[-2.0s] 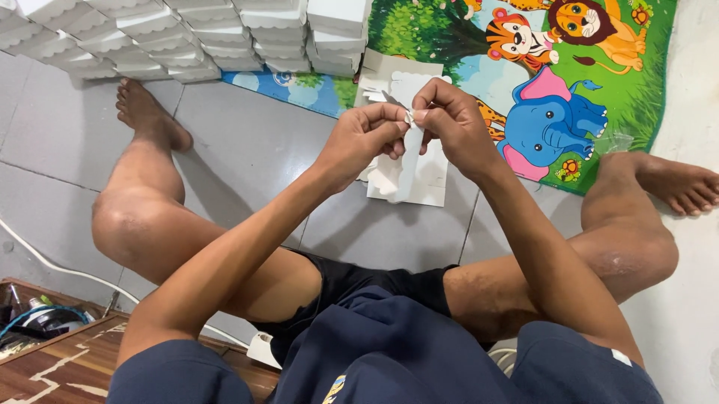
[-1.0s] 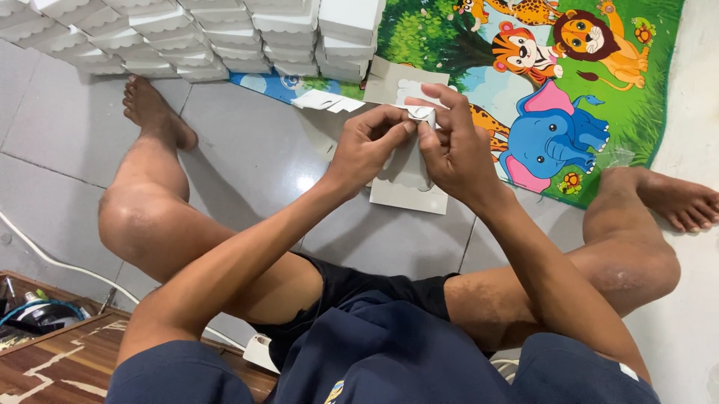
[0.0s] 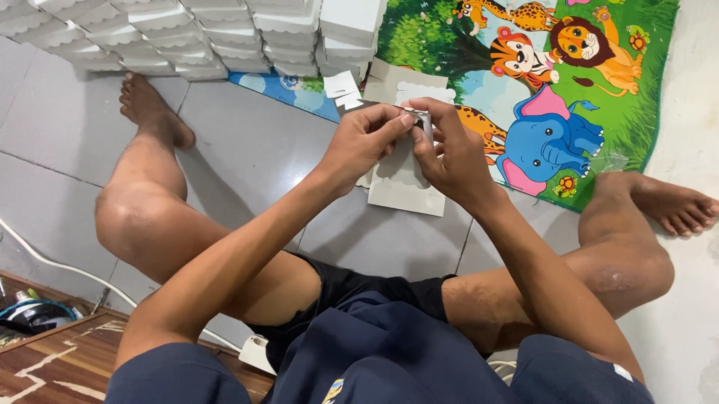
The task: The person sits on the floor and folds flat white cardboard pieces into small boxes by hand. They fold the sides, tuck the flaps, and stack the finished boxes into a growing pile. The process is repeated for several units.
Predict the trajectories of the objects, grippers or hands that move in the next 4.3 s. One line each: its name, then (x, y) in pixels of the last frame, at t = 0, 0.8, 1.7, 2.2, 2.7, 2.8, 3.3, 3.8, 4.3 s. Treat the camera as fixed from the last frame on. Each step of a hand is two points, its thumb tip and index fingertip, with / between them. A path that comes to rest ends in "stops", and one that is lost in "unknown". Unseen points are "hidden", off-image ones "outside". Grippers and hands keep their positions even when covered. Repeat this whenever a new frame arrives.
white scalloped cardboard box: (384, 126) (339, 84) (405, 146) (428, 128) (409, 106) (414, 91) (438, 98) (402, 120) (419, 106)
left hand: (408, 118)/(413, 125) (413, 125)/(417, 120) (415, 127)/(409, 132) (358, 134)/(387, 105) (348, 102)/(381, 72) (349, 98)/(384, 61) (409, 95)/(406, 60) (362, 65)/(383, 96) (357, 67)/(374, 69)
right hand: (414, 131)/(413, 104) (425, 129)/(414, 103) (429, 117)/(421, 108) (464, 91)/(459, 86) (467, 86)/(494, 46) (455, 97)/(474, 74) (468, 81)/(453, 63) (441, 112)/(416, 85) (452, 93)/(440, 79)

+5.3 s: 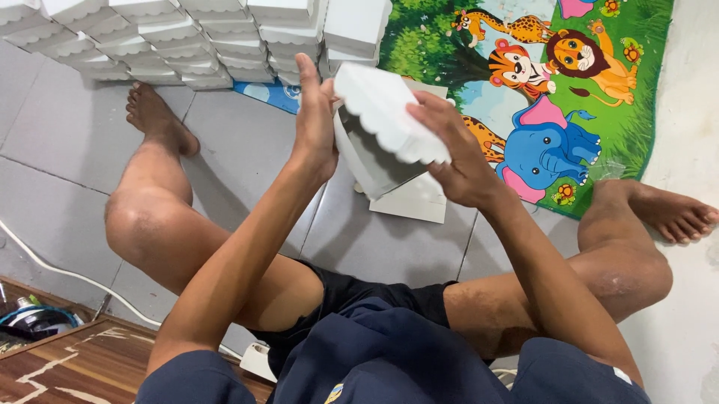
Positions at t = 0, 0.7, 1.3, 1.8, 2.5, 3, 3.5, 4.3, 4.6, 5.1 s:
white scalloped cardboard box: (388, 126) (376, 139) (397, 120) (397, 115) (385, 133) (401, 147) (377, 130) (385, 176) (398, 65) (353, 31)
left hand: (300, 58)/(368, 76) (310, 67)/(363, 83) (394, 137)/(359, 64) (417, 146)/(398, 93) (358, 111)/(368, 63) (394, 118)/(396, 89) (344, 81)/(384, 96) (358, 95)/(392, 121) (303, 98)/(316, 107) (324, 114)/(329, 117)
right hand: (427, 163)/(410, 108) (414, 155)/(400, 131) (422, 139)/(432, 104) (425, 130)/(452, 90) (413, 169)/(401, 113) (394, 168)/(413, 128) (384, 211)/(392, 108) (408, 183)/(389, 156) (424, 57)/(418, 63) (370, 17)/(365, 23)

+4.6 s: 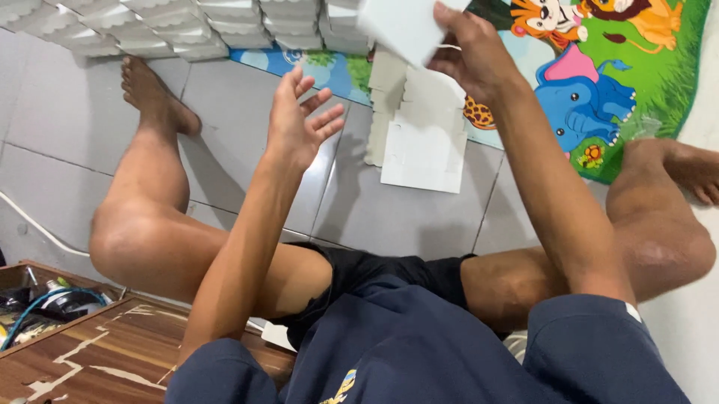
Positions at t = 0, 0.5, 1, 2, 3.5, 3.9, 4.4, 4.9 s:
white scalloped cardboard box: (407, 22) outside outside outside stops
white scalloped cardboard box blank: (427, 129) (427, 129) (427, 129) (532, 71) (535, 75) (503, 96) outside (605, 2)
left hand: (296, 71)/(313, 80) (322, 89)/(328, 91) (344, 92)/(348, 97) (481, 107)/(483, 88) (467, 144)/(495, 128) (482, 151)/(480, 135) (501, 110)/(442, 60) (505, 113)/(499, 95)
right hand: (439, 10)/(430, 18) outside (429, 66)/(433, 80) (478, 131)/(479, 128) (513, 82)/(494, 100) (510, 82)/(500, 115) (586, 51)/(565, 53) (578, 51)/(549, 48)

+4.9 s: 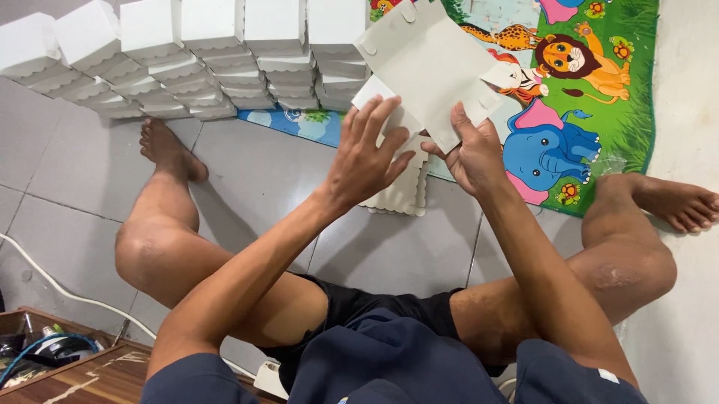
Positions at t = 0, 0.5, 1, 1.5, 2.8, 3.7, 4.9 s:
white scalloped cardboard box blank: (427, 73) (440, 68) (417, 72) (417, 131) (393, 115) (400, 128) (384, 169)
left hand: (413, 149)/(403, 135) (395, 133)/(386, 142) (391, 138)/(382, 146) (409, 138)/(406, 134) (410, 150)/(418, 128) (415, 158)/(420, 126) (384, 108)/(410, 145)
right hand: (457, 104)/(442, 102) (450, 111)/(436, 119) (432, 131)/(425, 144) (428, 123)/(426, 146) (423, 128)/(421, 150) (421, 131)/(421, 165) (385, 204)/(404, 119)

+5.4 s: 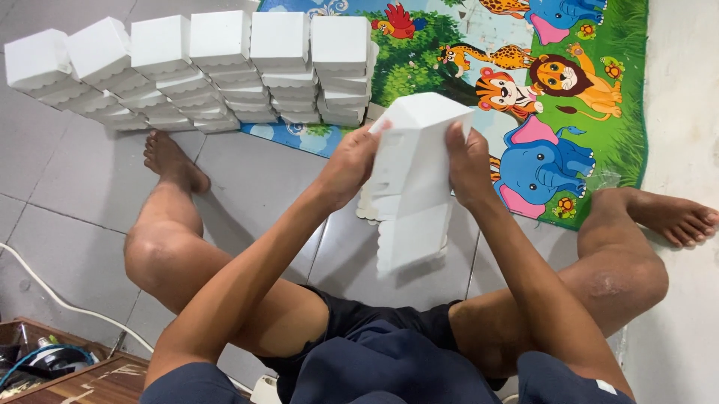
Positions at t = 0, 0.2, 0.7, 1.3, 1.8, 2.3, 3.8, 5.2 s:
white scalloped cardboard box blank: (413, 174) (397, 156) (371, 141) (386, 147) (379, 146) (380, 149) (376, 170) (398, 154)
left hand: (383, 126)/(408, 133) (392, 131)/(402, 123) (393, 129)/(396, 128) (382, 126)/(388, 119) (398, 145)/(401, 145) (404, 149)/(406, 149) (429, 189)/(424, 152) (399, 175)/(398, 194)
right hand: (457, 117)/(434, 138) (414, 133)/(430, 107) (414, 160)/(412, 127) (432, 136)/(423, 144) (420, 143)/(420, 152) (422, 141)/(420, 150) (428, 141)/(427, 119) (427, 146)/(428, 117)

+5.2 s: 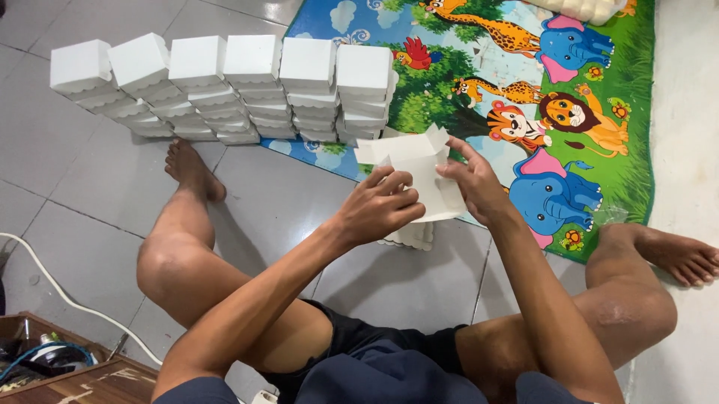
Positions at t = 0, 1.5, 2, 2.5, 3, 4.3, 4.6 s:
white scalloped cardboard box blank: (413, 174) (414, 151) (420, 154) (433, 136) (401, 144) (381, 142) (388, 148)
left hand: (414, 193)/(413, 211) (387, 161)/(386, 135) (423, 169)/(404, 143) (434, 184)/(420, 173) (419, 170)/(418, 177) (400, 168)/(403, 162) (419, 171)/(416, 171)
right hand: (441, 168)/(443, 141) (447, 163)/(446, 148) (446, 171)/(438, 162) (454, 173)/(447, 159) (423, 170)/(430, 161) (410, 178)/(415, 170) (426, 162)/(422, 168)

